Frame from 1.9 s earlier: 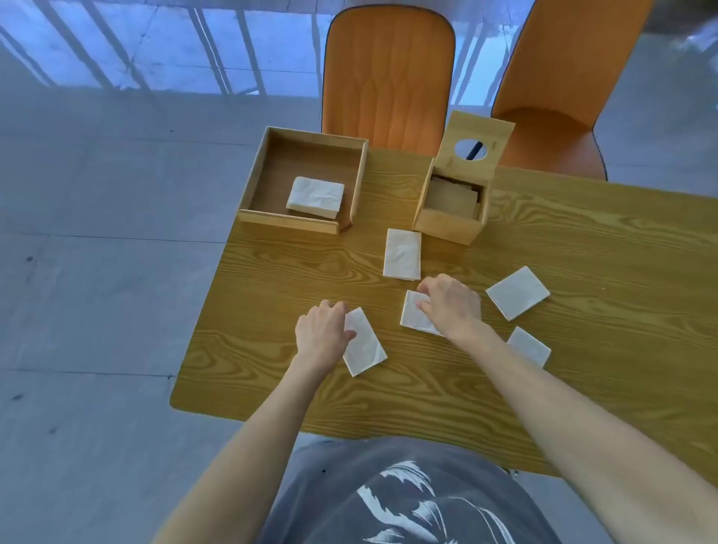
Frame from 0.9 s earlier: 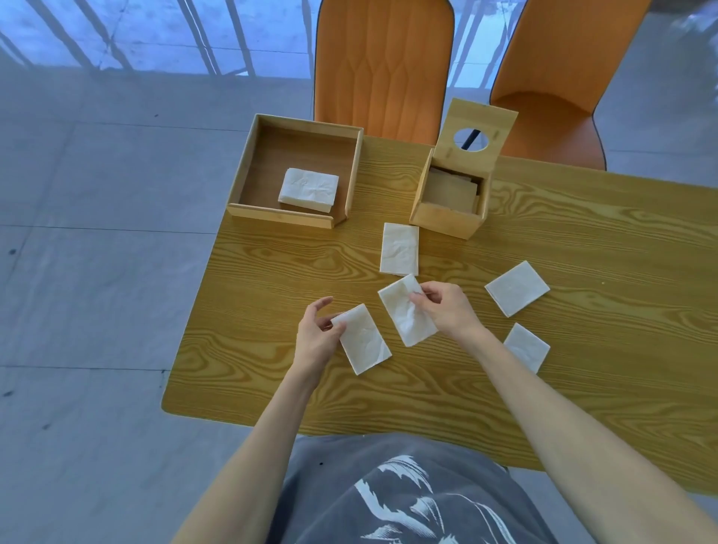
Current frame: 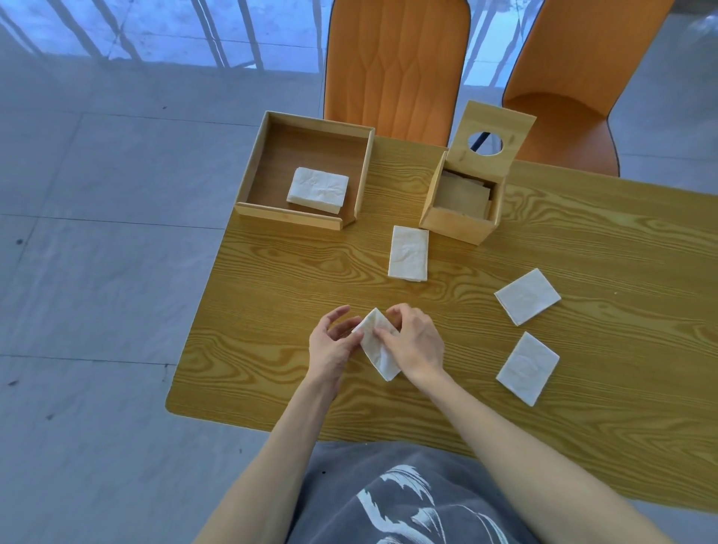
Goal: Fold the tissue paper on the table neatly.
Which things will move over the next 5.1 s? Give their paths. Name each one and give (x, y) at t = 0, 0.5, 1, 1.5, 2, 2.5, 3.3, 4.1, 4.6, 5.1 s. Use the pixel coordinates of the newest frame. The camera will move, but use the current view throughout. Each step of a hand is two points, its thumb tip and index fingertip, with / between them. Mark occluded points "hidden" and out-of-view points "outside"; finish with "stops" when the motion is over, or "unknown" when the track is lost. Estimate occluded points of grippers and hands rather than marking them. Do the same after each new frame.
folded white tissue: (378, 344) (374, 329) (375, 330) (368, 342) hidden hidden hidden hidden hidden hidden
folded white tissue: (408, 254) (408, 253) (407, 267) (381, 320) (379, 330) (409, 327) (438, 340) (424, 340) hidden hidden
folded white tissue: (527, 368) (527, 368) (527, 368) (527, 368) (527, 368) (527, 368) (539, 368) (467, 338) (450, 339) (446, 330)
left hand: (364, 333)/(351, 311) (353, 317)/(339, 299) (352, 318)/(340, 301) (349, 317)/(340, 302) (366, 318)/(352, 303) (404, 314)/(395, 293) (424, 327)/(423, 318) (421, 316)/(429, 319) (423, 323)/(419, 313) (415, 320)/(409, 309)
right hand: (377, 326)/(390, 313) (417, 260)/(439, 258) (414, 282)/(422, 274) (398, 326)/(394, 323) (394, 331)/(396, 329) (417, 325)/(426, 306) (531, 363)/(558, 377) (467, 328)/(469, 327) (467, 316)/(476, 316) (517, 294)/(537, 310)

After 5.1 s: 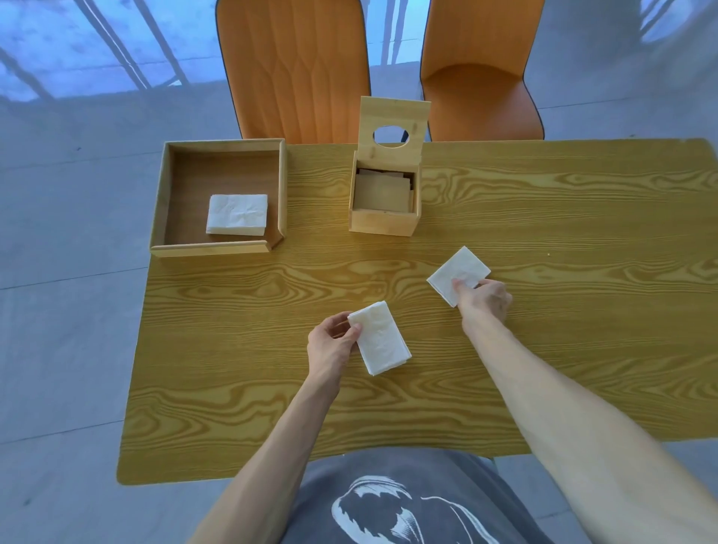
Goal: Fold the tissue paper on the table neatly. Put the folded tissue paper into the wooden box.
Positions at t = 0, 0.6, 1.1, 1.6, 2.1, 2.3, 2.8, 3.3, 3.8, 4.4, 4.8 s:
folded white tissue: (459, 275) (431, 284) (379, 332) (378, 337) (371, 336) (370, 333) (374, 334) (379, 330) (391, 230) (388, 191) (386, 195)
left hand: (359, 328)/(353, 317) (354, 325)/(351, 318) (347, 317)/(352, 316) (364, 330)/(359, 311) (351, 343)/(355, 320) (350, 344)/(353, 328) (352, 346)/(356, 326) (359, 335)/(360, 322) (367, 223)/(362, 211) (364, 169)/(359, 173) (362, 171)/(353, 169)
right hand: (455, 278)/(479, 288) (442, 290)/(448, 283) (388, 331)/(393, 326) (383, 340)/(394, 322) (383, 351)/(389, 339) (387, 345)/(392, 334) (389, 345)/(389, 331) (397, 337)/(397, 329) (416, 226)/(422, 217) (414, 173)/(421, 177) (411, 174)/(415, 177)

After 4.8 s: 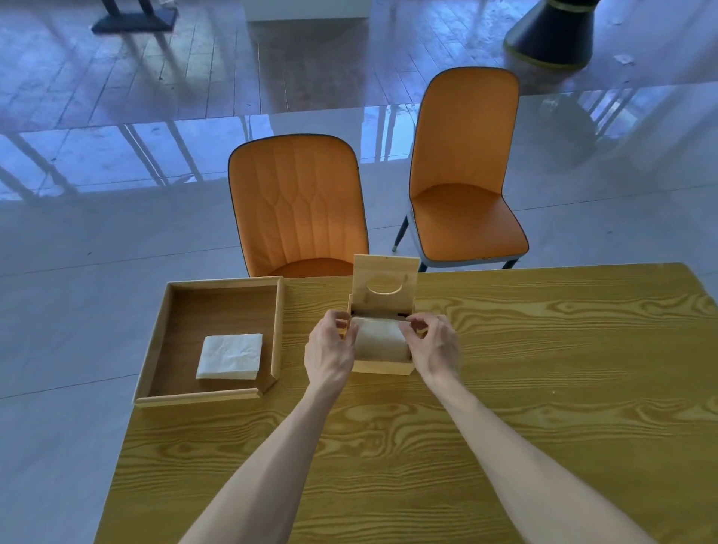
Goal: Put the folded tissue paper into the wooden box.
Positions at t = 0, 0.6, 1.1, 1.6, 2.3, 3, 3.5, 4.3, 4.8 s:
stack of white tissues: (230, 356) (230, 356) (230, 356) (229, 352) (235, 353) (225, 350) (229, 353) (235, 354) (301, 347)
left hand: (356, 320)/(347, 315) (347, 327)/(342, 317) (235, 354)/(235, 350) (200, 355)/(186, 344) (222, 359)/(213, 360) (202, 355)/(206, 348) (199, 367)/(199, 351) (206, 357)/(203, 352) (273, 341)/(276, 338)
right hand: (404, 321)/(408, 321) (407, 326)/(412, 320) (293, 345)/(290, 340) (232, 375)/(225, 364) (243, 377)/(224, 366) (236, 351)/(229, 334) (239, 355)/(234, 340) (252, 353)/(252, 345) (323, 347)/(328, 336)

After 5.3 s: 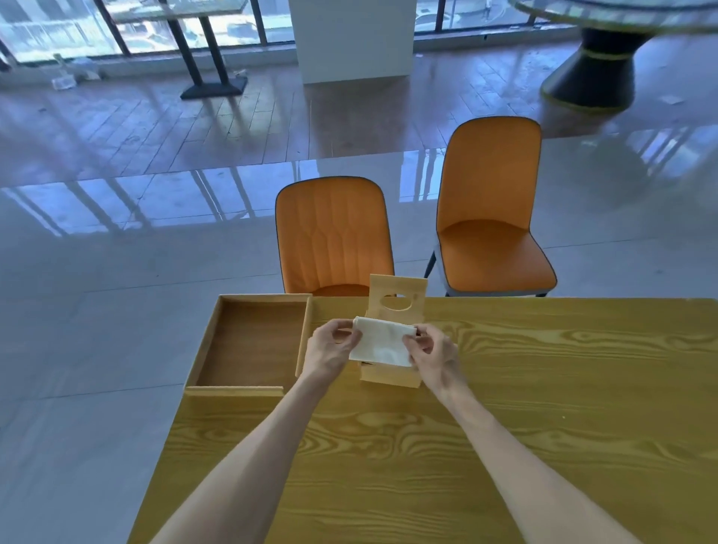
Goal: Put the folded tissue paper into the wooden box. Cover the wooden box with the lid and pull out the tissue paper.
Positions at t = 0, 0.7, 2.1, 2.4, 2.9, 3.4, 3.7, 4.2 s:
wooden lid with oval hole: (396, 301) (396, 301) (394, 303) (395, 305) (395, 316) (392, 334) (393, 340) (392, 343)
left hand: (361, 329)/(358, 327) (370, 326)/(364, 330) (368, 277)/(366, 309) (369, 284)/(367, 311) (367, 306)/(364, 315) (367, 349)/(361, 339) (369, 363)/(363, 345) (367, 368)/(360, 339)
right hand: (406, 333)/(409, 332) (414, 329)/(416, 331) (420, 277)/(419, 305) (421, 285)/(419, 309) (421, 307)/(421, 316) (411, 345)/(418, 327) (410, 357)/(426, 333) (408, 363)/(426, 337)

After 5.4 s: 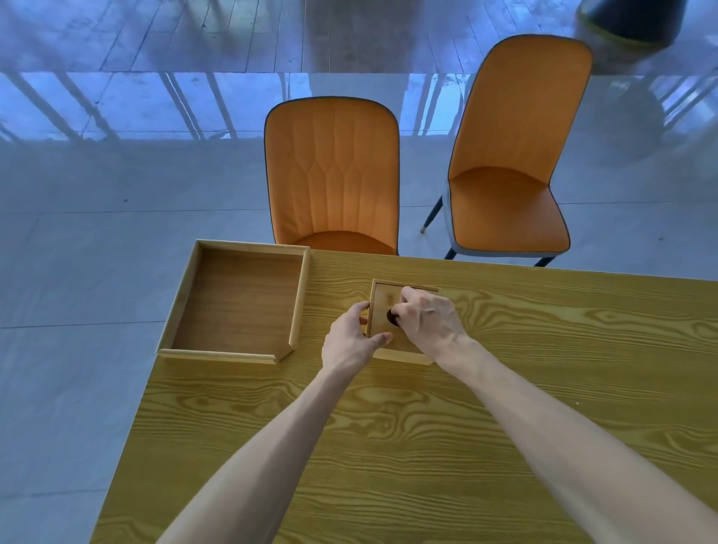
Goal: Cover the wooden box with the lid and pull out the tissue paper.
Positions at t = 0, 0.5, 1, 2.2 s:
right hand: (399, 310)/(402, 315) (406, 318)/(408, 315) (393, 316)/(400, 307) (410, 313)/(413, 304)

